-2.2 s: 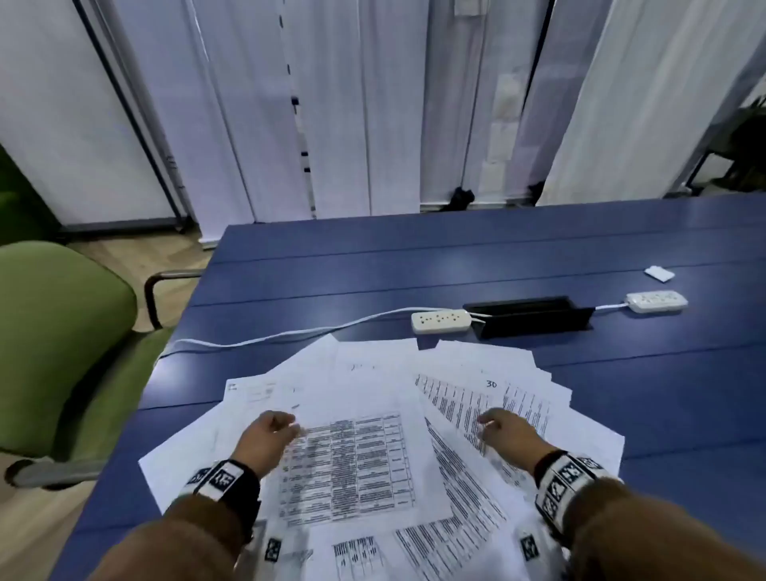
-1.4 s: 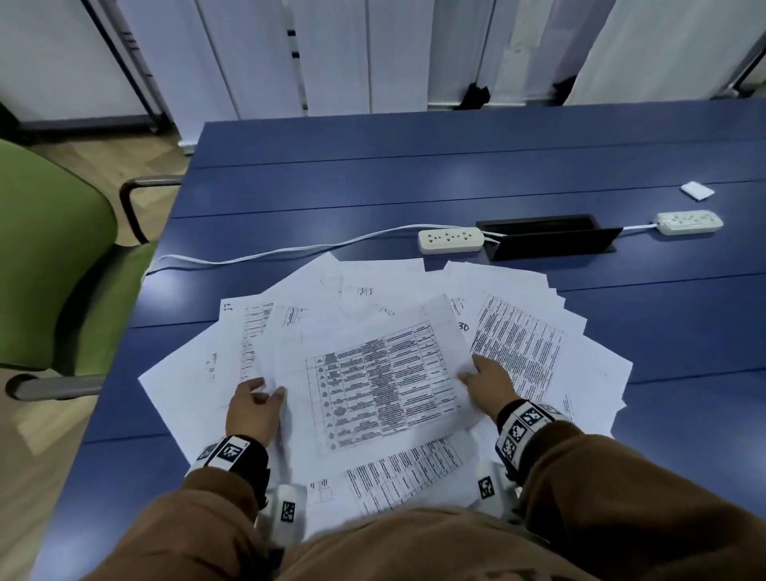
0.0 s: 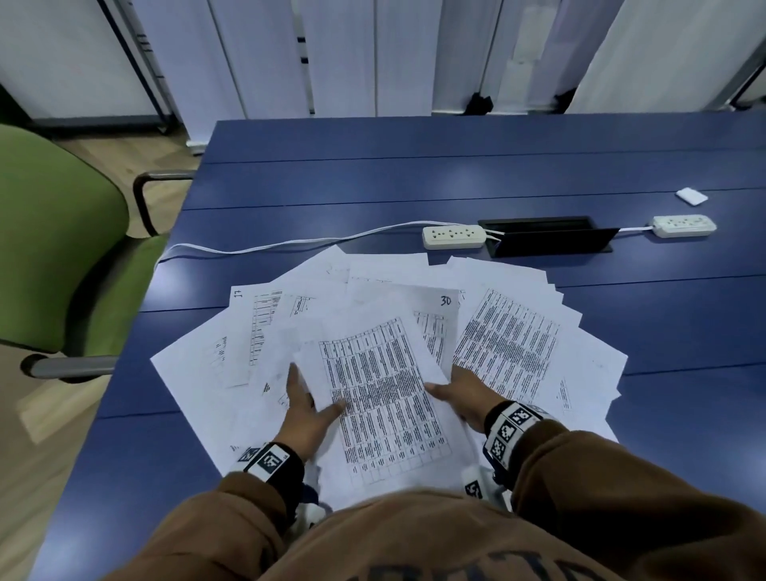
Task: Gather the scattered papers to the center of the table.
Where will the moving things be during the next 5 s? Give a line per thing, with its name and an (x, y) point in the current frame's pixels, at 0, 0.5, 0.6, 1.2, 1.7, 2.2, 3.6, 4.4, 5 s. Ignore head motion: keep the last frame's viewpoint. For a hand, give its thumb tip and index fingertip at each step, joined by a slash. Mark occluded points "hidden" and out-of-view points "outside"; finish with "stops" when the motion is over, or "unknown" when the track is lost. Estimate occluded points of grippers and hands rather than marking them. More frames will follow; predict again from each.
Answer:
stack of printed papers: (381, 399) (344, 391) (345, 392) (380, 404) (388, 402) (405, 401) (347, 408) (325, 398) (336, 398)
printed paper sheets: (509, 344) (501, 347) (500, 348) (500, 355) (504, 378) (461, 396) hidden hidden hidden
printed paper sheets: hidden hidden hidden hidden hidden hidden (447, 345) (458, 374) (435, 371)
left hand: (345, 398)/(297, 363) (303, 405)/(292, 399) (304, 404)/(290, 398) (335, 404)/(332, 392) (344, 413)/(339, 393) (347, 402)/(328, 392) (292, 402)/(258, 398) (267, 404)/(247, 391) (276, 411)/(253, 405)
right hand: (422, 383)/(429, 374) (505, 394)/(562, 396) (500, 400)/(561, 404) (519, 405)/(521, 398) (535, 378)/(531, 385) (489, 380)/(493, 371) (450, 365)/(477, 370) (505, 366)/(506, 363) (462, 385)/(483, 367)

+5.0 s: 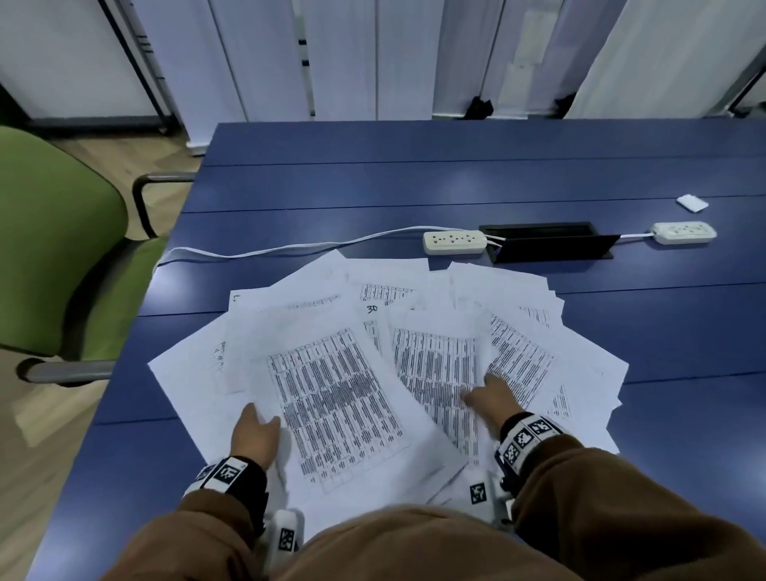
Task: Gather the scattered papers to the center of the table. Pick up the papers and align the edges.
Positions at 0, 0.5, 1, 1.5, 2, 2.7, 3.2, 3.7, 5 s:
stack of printed papers: (335, 405) (398, 412) (395, 404) (395, 406) (395, 403) (387, 408) (398, 398) (409, 379) (408, 282)
left hand: (275, 418)/(252, 412) (342, 426)/(328, 398) (375, 419)/(356, 398) (363, 413)/(351, 398) (357, 405)/(344, 394) (321, 376)/(322, 384) (356, 365)/(339, 366) (358, 344)/(357, 351) (349, 302)/(332, 269)
right hand: (463, 392)/(483, 375) (436, 402)/(464, 370) (452, 365)/(443, 362) (472, 338)/(450, 348) (472, 318)/(462, 328) (490, 321)/(494, 313) (446, 410)/(466, 355) (477, 386)/(484, 344) (464, 296)/(485, 264)

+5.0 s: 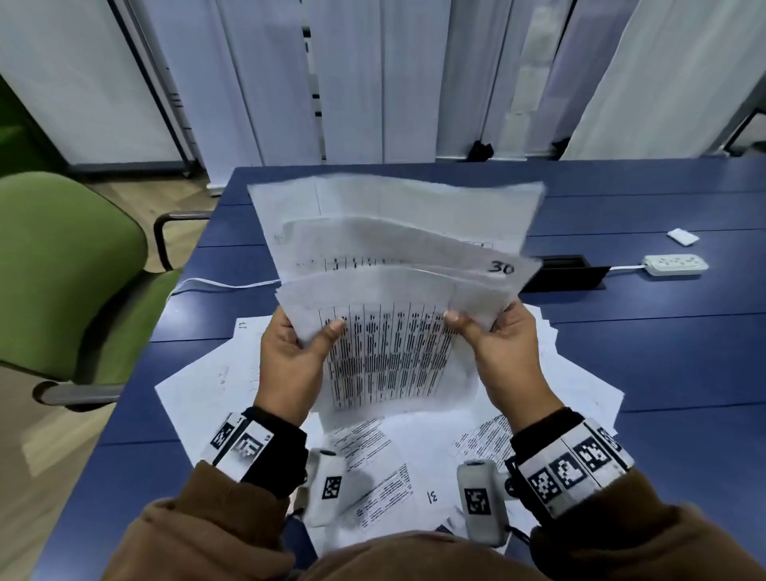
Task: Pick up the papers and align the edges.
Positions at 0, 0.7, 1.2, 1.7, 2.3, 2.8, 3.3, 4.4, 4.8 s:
stack of printed papers: (393, 305) (393, 312) (394, 336) (398, 361) (323, 368) (317, 396) (381, 405) (386, 426) (388, 426)
printed paper sheets: hidden hidden hidden hidden (424, 356) (395, 354) hidden hidden hidden
bunch of printed papers: (503, 386) (503, 386) (503, 386) (503, 386) (503, 386) (503, 386) (491, 382) (502, 384) (541, 262)
left hand: (339, 324)/(324, 294) (347, 297)/(332, 271) (365, 342)/(329, 305) (375, 368)/(343, 334) (303, 399)/(298, 398) (300, 423)/(280, 435) (352, 419)/(339, 395) (340, 443)/(337, 418) (345, 444)/(323, 386)
right hand: (444, 319)/(461, 289) (468, 278)/(482, 218) (433, 306)/(495, 233) (447, 326)/(496, 271) (471, 389)/(502, 377) (439, 408)/(441, 406) (457, 432)/(454, 427) (534, 380)/(538, 372) (591, 268)/(589, 259)

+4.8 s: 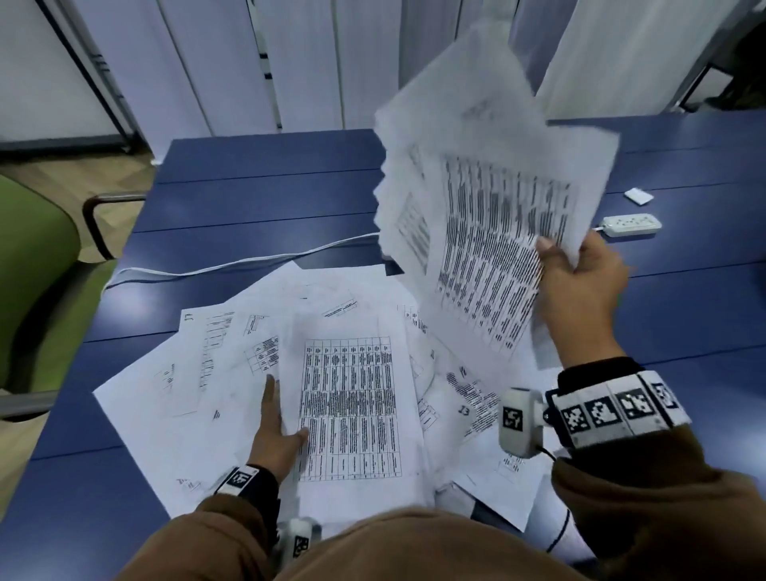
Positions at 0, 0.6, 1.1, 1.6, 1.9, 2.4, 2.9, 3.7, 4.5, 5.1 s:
stack of printed papers: (349, 410) (358, 407) (372, 412) (371, 405) (370, 326) (358, 308) (359, 318) (361, 334) (364, 332) (371, 339)
bunch of printed papers: (491, 234) (383, 402) (388, 416) hidden hidden hidden hidden hidden hidden hidden
left hand: (305, 433)/(278, 376) (291, 395)/(290, 406) (286, 393)/(281, 404) (340, 412)/(319, 379) (322, 368)/(309, 334) (323, 316)/(283, 279) (313, 288)/(240, 226) (324, 329)/(288, 289) (344, 330)/(323, 298) (329, 338)/(313, 312)
right hand: (542, 237)/(540, 228) (429, 388)/(435, 353) (436, 366)/(437, 360) (399, 384)/(426, 367) (411, 343)/(426, 317) (391, 300)/(431, 246) (404, 282)/(452, 231) (435, 298)/(434, 283) (423, 301)/(440, 246) (437, 301)/(492, 259)

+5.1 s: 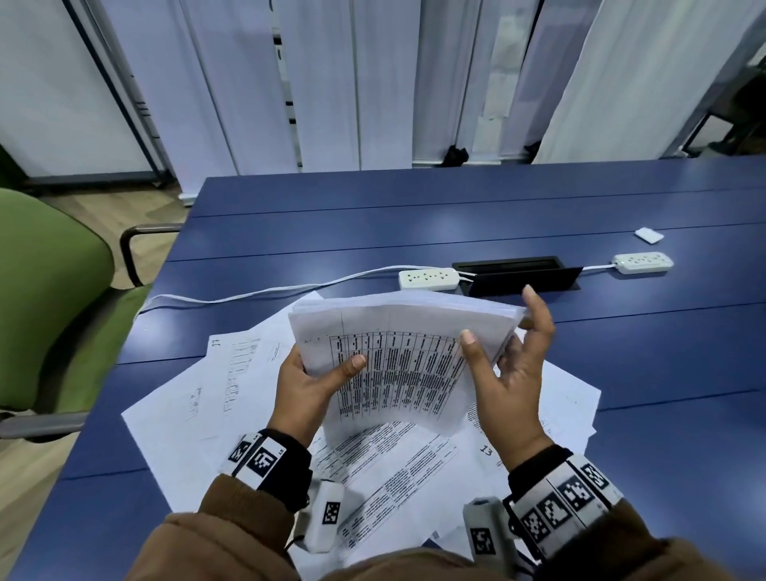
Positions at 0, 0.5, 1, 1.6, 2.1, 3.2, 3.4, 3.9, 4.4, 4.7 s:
stack of printed papers: (401, 365) (413, 365) (279, 397) (278, 438) (292, 422) (393, 447) (424, 461) (386, 438) (324, 453) (314, 449)
bunch of printed papers: (393, 477) (393, 477) (393, 477) (354, 412) (362, 452) (498, 438) hidden hidden hidden hidden
bunch of printed papers: hidden hidden hidden hidden hidden (320, 428) (320, 428) (320, 428) (392, 410) (387, 408)
left hand: (360, 364)/(344, 339) (373, 402)/(363, 380) (244, 435)/(240, 445) (243, 473)/(232, 479) (252, 443)/(249, 445) (357, 465)/(332, 419) (391, 477)/(366, 437) (372, 467)/(350, 443) (283, 476)/(276, 467) (269, 482)/(261, 459)
right hand: (466, 331)/(517, 292) (435, 402)/(441, 385) (458, 408)/(483, 405) (443, 411)/(456, 387) (453, 420)/(457, 411) (485, 430)/(477, 433) (472, 408)/(471, 414) (428, 410)/(419, 385) (392, 407)/(407, 379) (389, 408)/(410, 401)

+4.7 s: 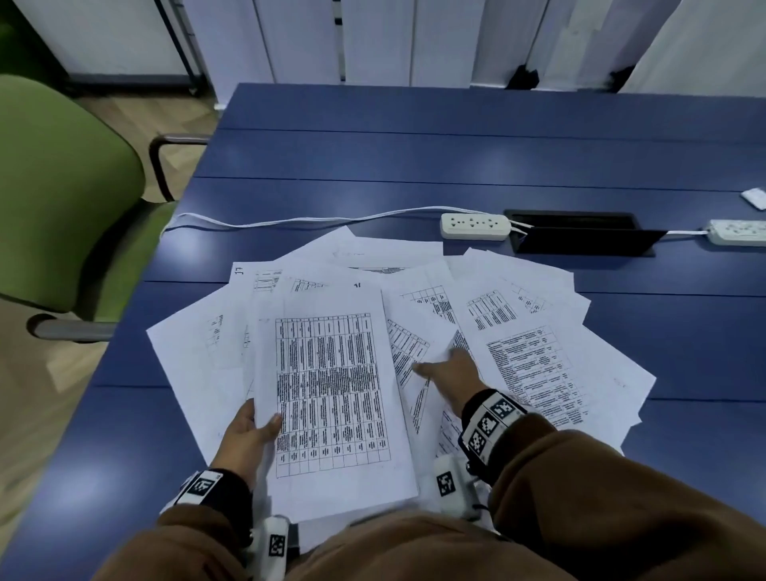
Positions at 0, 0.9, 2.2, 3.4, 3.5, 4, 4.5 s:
stack of printed papers: (330, 393) (360, 406) (411, 392) (402, 390) (413, 375) (457, 262) (460, 359)
bunch of printed papers: (410, 365) (509, 258) (417, 378) hidden hidden hidden hidden
left hand: (283, 418)/(277, 395) (316, 409)/(290, 360) (354, 410)/(323, 432) (368, 406)/(324, 371) (391, 393)/(343, 345) (377, 338)/(361, 291) (423, 347)/(344, 282)
right hand: (413, 364)/(437, 359) (583, 251)/(603, 249) (508, 371)/(492, 360) (467, 390)/(459, 396) (467, 377)/(471, 380) (520, 322)/(528, 293) (513, 319)/(615, 232)

